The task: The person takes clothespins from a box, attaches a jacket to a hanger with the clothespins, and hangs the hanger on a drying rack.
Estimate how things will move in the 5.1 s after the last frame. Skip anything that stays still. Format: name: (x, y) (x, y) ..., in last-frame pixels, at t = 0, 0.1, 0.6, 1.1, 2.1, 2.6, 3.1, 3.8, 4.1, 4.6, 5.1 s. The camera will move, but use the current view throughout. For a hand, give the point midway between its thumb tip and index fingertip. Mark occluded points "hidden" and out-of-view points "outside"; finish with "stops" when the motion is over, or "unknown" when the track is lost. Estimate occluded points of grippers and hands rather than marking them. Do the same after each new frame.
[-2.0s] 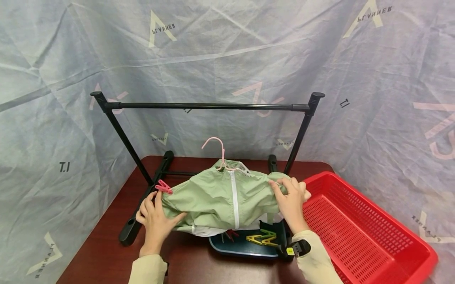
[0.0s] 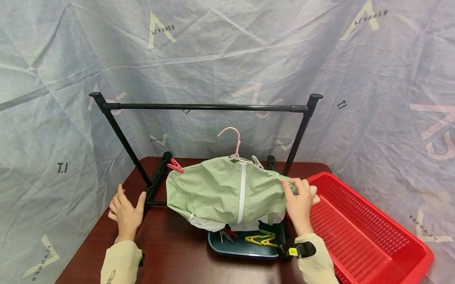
green jacket pinned to a pink hanger: (232, 192) (233, 191) (235, 188) (235, 185) (238, 179) (239, 177) (240, 176) (241, 172) (244, 169) (247, 165) (249, 162)
left hand: (131, 189) (130, 189) (127, 185) (127, 177) (124, 163) (125, 156) (127, 152) (128, 148) stops
right hand: (284, 183) (285, 183) (289, 180) (291, 178) (296, 175) (297, 173) (299, 171) (303, 167) (306, 163) (309, 159) (310, 156)

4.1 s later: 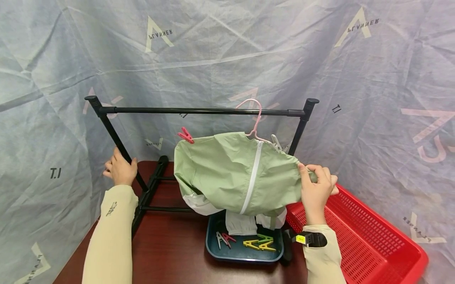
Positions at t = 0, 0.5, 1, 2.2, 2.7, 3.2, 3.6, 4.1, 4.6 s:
green jacket pinned to a pink hanger: (242, 173) (244, 169) (247, 166) (248, 165) (248, 168) (248, 170) (249, 171) (248, 171) hidden

